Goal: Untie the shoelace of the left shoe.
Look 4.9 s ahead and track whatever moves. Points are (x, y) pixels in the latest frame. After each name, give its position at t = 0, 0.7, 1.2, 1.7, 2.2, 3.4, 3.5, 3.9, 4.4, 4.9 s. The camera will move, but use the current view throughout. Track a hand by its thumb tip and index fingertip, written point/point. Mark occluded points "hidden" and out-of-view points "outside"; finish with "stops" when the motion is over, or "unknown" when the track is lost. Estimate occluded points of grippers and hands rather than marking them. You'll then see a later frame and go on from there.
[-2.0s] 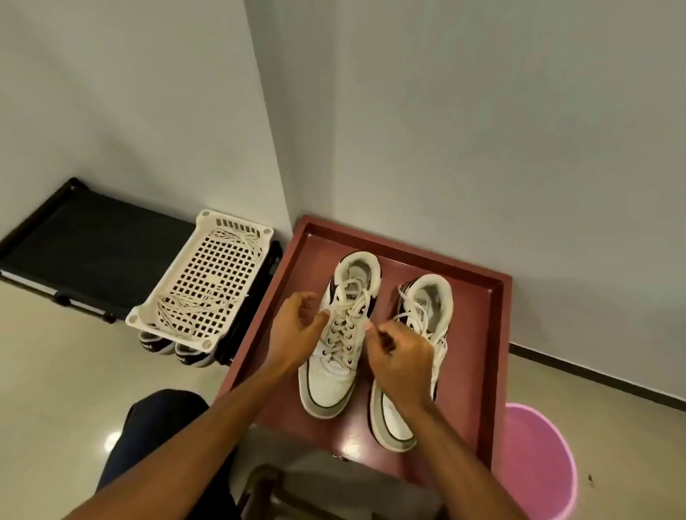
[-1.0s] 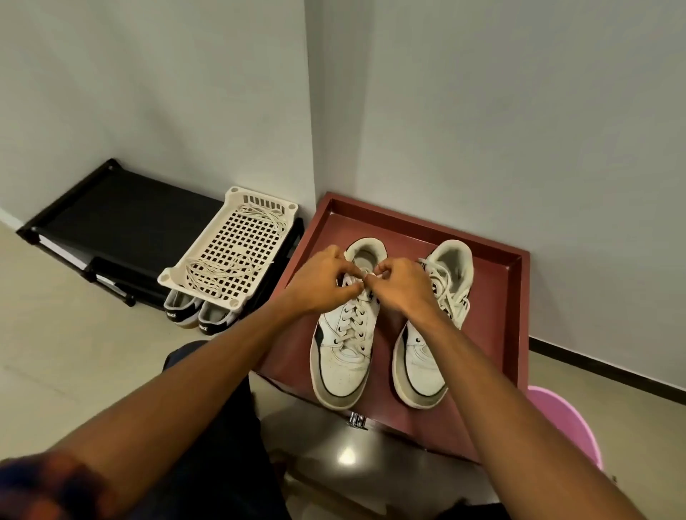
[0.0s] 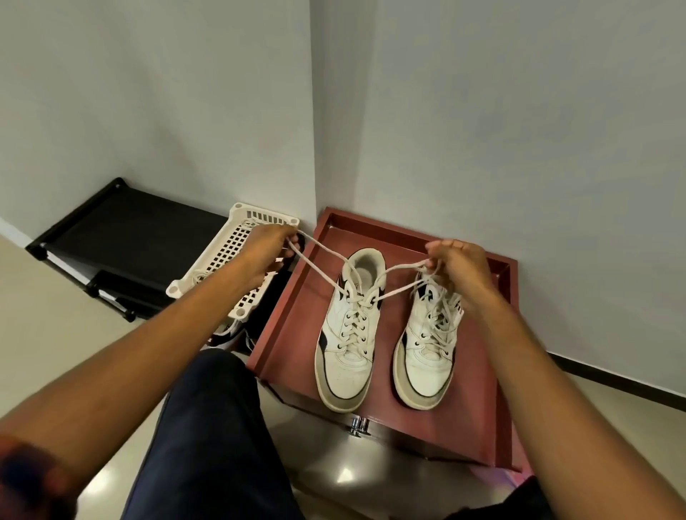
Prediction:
left hand: (294, 228)/(297, 238) (357, 272)/(332, 278) (336, 285)/(340, 289) (339, 285)/(340, 286) (340, 284)/(343, 286) (344, 285)/(344, 286) (344, 286)/(347, 288) (347, 281)/(348, 283) stops
right hand: (434, 252)/(427, 247) (362, 285)/(355, 286) (360, 296)/(350, 296) (353, 294)/(356, 296) (348, 300)/(355, 303) (353, 282)/(363, 293) (342, 286)/(354, 298) (359, 279)/(367, 290) (366, 280)/(374, 303) (397, 281)/(390, 277)

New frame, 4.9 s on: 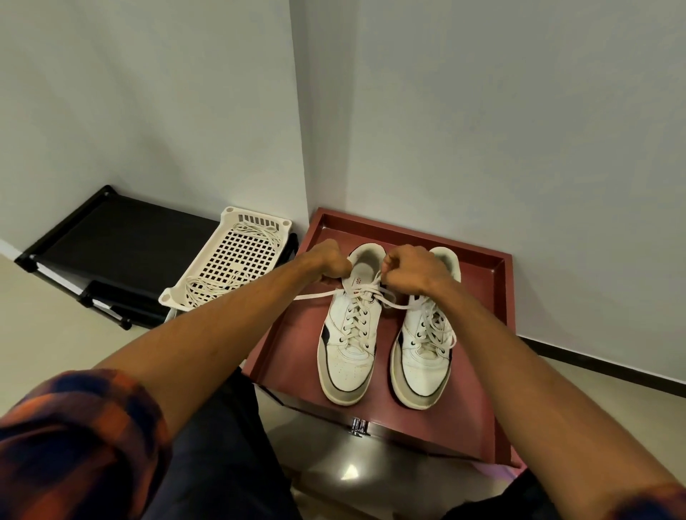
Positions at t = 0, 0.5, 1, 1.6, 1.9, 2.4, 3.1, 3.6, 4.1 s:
left hand: (340, 277)/(341, 282) (340, 278)/(342, 282) (345, 278)/(342, 282) (341, 276)/(342, 279) (351, 267)/(349, 263) (367, 280)/(368, 272) (262, 267)/(260, 274) (361, 274)/(343, 273) (352, 280)/(344, 279)
right hand: (391, 280)/(384, 277) (373, 277)/(377, 287) (369, 275)/(368, 274) (439, 269)/(434, 277) (393, 244)/(389, 244) (392, 289)/(382, 280) (381, 292)/(378, 284) (362, 298)/(369, 297) (367, 301)/(366, 286)

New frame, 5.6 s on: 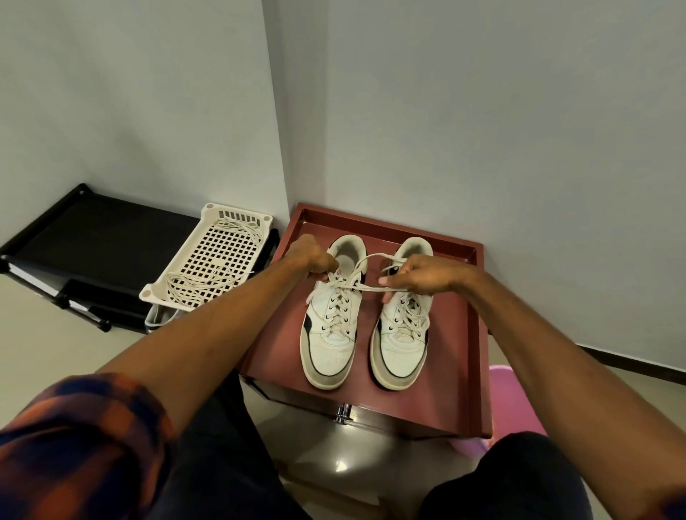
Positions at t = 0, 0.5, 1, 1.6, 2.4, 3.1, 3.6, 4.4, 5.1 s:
left hand: (335, 270)/(325, 272) (334, 270)/(324, 272) (332, 269)/(323, 270) (340, 283)/(336, 289) (339, 269)/(328, 276) (341, 276)/(340, 277) (300, 269)/(302, 271) (316, 272)/(312, 275) (354, 281)/(348, 275)
right hand: (379, 285)/(385, 302) (432, 351)/(425, 351) (468, 375)/(471, 368) (360, 275)/(343, 267) (357, 276)/(352, 273) (353, 273)/(350, 272) (357, 272)/(355, 273) stops

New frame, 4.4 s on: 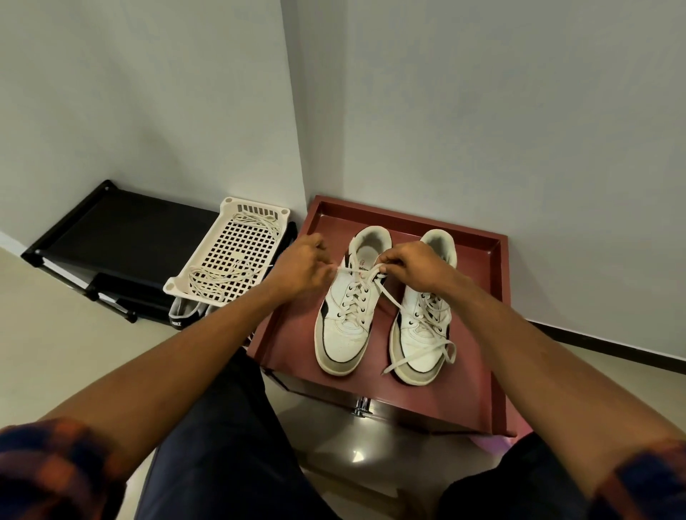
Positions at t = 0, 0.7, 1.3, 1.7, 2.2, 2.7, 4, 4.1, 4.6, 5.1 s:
left hand: (334, 266)/(330, 268) (372, 274)/(366, 269) (291, 268)/(290, 263) (319, 260)/(317, 258) (367, 273)/(365, 267) (327, 255)/(329, 256) (338, 260)/(340, 264) (338, 260)/(342, 261) (342, 262)/(346, 262) (343, 263)/(342, 265)
right hand: (381, 268)/(377, 267) (379, 267)/(376, 264) (378, 267)/(376, 264) (380, 270)/(377, 263) (380, 275)/(377, 265) (386, 276)/(382, 267) (349, 273)/(360, 276) (358, 267)/(359, 276) (351, 258)/(356, 270) (351, 261)/(357, 275)

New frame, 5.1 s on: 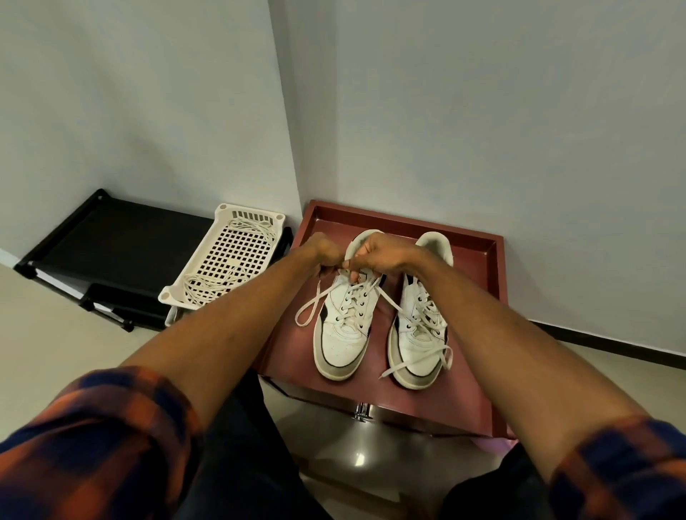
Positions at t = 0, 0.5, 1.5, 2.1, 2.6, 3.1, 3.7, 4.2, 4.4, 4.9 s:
left hand: (339, 268)/(338, 270) (341, 267)/(339, 272) (343, 268)/(338, 271) (345, 268)/(340, 272) (344, 268)/(338, 272) (353, 262)/(351, 247) (360, 284)/(365, 284) (354, 272)/(354, 273) (366, 275)/(357, 281) (331, 275)/(332, 290)
right hand: (347, 267)/(353, 280) (383, 269)/(388, 282) (356, 274)/(357, 279) (409, 276)/(406, 275) (379, 256)/(387, 265) (398, 268)/(391, 266) (379, 276)/(382, 280) (378, 276)/(378, 280) (377, 272)/(377, 277) (382, 268)/(387, 274)

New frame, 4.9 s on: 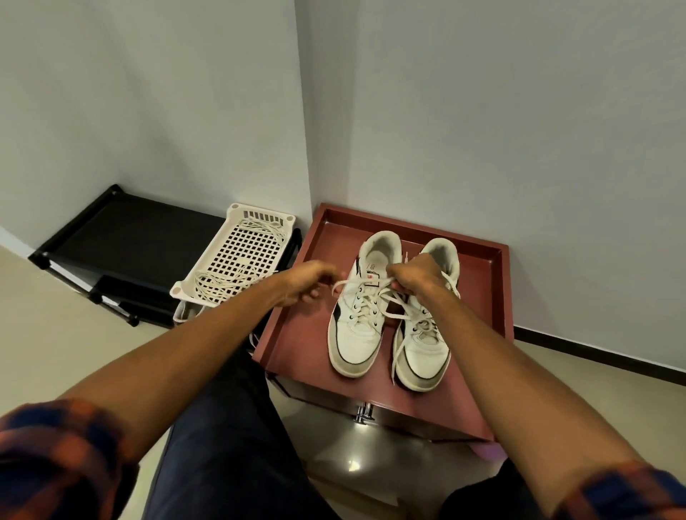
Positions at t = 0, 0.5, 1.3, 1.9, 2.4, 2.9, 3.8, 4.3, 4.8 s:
left hand: (341, 276)/(342, 291) (307, 271)/(310, 279) (373, 275)/(370, 279) (357, 269)/(370, 251) (365, 282)/(364, 277) (323, 268)/(325, 269) (345, 279)/(342, 281) (323, 274)/(315, 270) (360, 266)/(354, 266)
right hand: (390, 272)/(394, 278) (381, 267)/(387, 274) (384, 268)/(390, 276) (383, 270)/(391, 274) (383, 272)/(389, 274) (386, 271)/(391, 274) (381, 271)/(385, 273) (378, 266)/(385, 274) (377, 264)/(374, 258)

